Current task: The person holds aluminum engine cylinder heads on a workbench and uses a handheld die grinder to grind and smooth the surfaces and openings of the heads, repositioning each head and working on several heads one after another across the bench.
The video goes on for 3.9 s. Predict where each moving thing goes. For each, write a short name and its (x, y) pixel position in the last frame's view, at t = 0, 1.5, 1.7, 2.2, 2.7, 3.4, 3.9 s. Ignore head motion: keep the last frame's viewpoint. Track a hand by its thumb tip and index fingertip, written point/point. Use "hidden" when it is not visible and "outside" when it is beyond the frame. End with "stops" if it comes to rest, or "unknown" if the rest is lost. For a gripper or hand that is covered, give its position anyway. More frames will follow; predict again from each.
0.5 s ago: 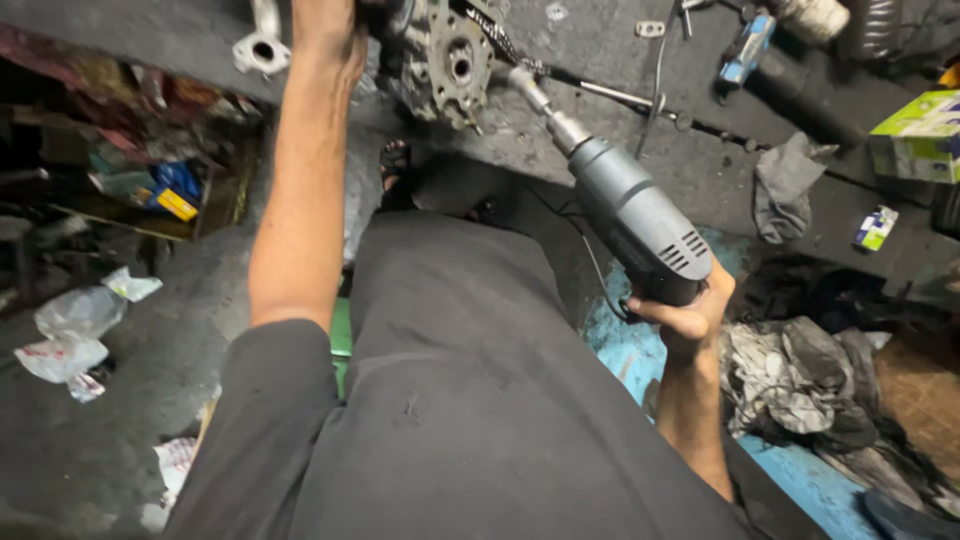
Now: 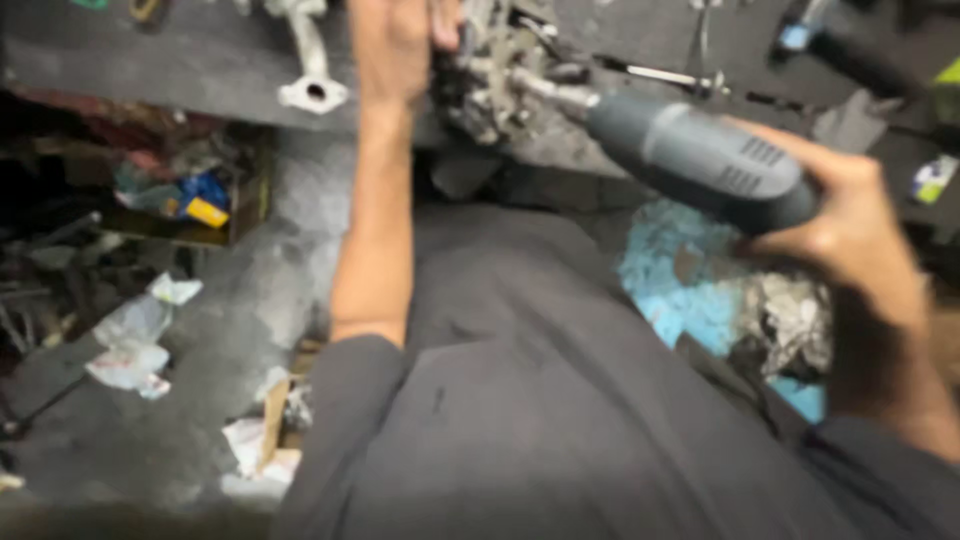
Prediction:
gray handheld electric die grinder: (693, 154) (650, 184) (699, 151) (685, 99) (609, 29) (622, 193) (675, 125)
left hand: outside/(445, 23) outside/(430, 38) outside/(437, 39) outside outside/(429, 15) outside/(408, 2) outside/(412, 8)
right hand: (741, 252)/(735, 130) (694, 273)/(697, 155) (754, 248)/(734, 117) (792, 157)/(710, 41) (712, 104)/(619, 16) (690, 258)/(651, 146) (746, 214)/(707, 74)

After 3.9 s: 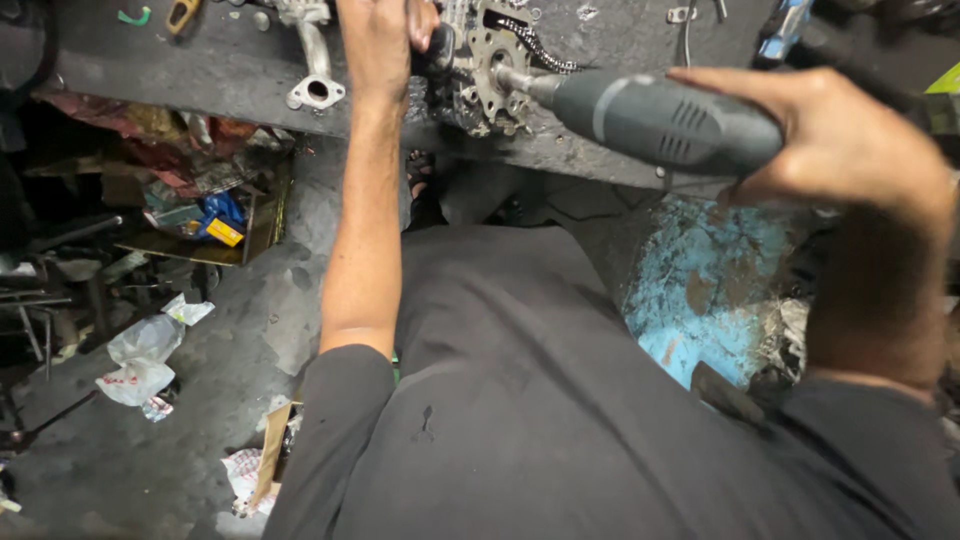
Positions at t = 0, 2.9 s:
gray handheld electric die grinder: (657, 123) (745, 194)
aluminum cylinder head: (483, 69) (587, 82)
left hand: outside/(412, 24) outside/(493, 13)
right hand: (733, 207)/(684, 74) (706, 287)/(735, 231)

